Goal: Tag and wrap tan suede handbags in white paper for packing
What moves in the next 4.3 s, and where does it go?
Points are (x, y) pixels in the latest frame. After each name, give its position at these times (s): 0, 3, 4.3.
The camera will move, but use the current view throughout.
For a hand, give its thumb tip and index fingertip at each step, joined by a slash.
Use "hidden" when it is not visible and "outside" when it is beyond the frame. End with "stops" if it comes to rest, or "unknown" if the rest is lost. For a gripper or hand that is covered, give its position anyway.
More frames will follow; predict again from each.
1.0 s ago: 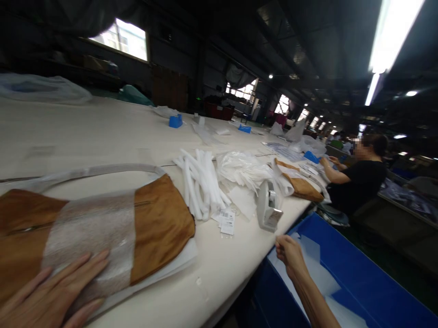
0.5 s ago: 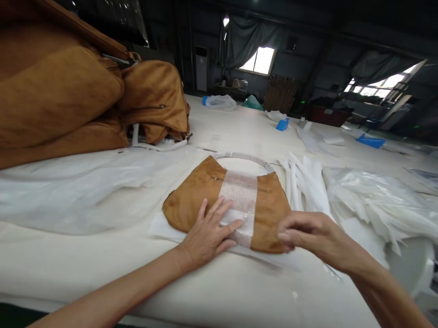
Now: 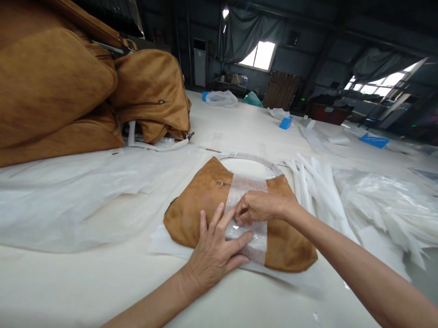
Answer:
left hand: (243, 253)/(251, 236) (223, 245)/(237, 240) (212, 264)/(215, 261)
right hand: (243, 223)/(245, 228) (338, 292)/(329, 266) (302, 230)/(310, 220)

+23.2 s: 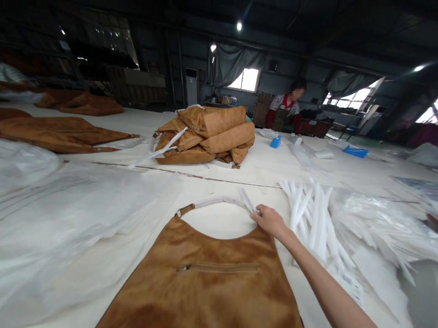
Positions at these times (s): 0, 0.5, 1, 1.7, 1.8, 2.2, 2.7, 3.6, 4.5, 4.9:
tan suede handbag with front zipper: (209, 278) (215, 266) (219, 272) (223, 248) (223, 246) (223, 243) (218, 245) (201, 264) (201, 264) (206, 257)
white barcode hang tag: hidden hidden (353, 285) (353, 285) (353, 285) (348, 276) (338, 269) (314, 252) (300, 243) (295, 257)
right hand: (250, 212)/(252, 212) (265, 229)/(261, 224) (266, 255)/(265, 252) (281, 271)/(275, 264) (332, 283)/(320, 277) (347, 285)/(359, 290) unknown

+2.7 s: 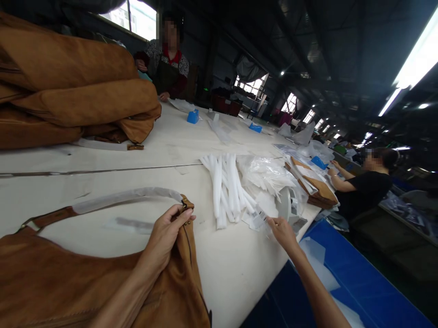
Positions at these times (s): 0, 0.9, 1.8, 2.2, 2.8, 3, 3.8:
tan suede handbag with front zipper: (96, 282) outside outside (60, 324) (84, 308) (86, 309) outside
white barcode hang tag: (248, 220) (231, 218) (218, 216) (216, 231) (199, 235) (198, 235) (208, 212)
left hand: (194, 210)/(191, 213) (194, 219)/(195, 203) (202, 222)/(202, 215) (196, 217)/(195, 222) (196, 216)/(194, 220) (194, 215)/(194, 219) (191, 214)/(192, 204)

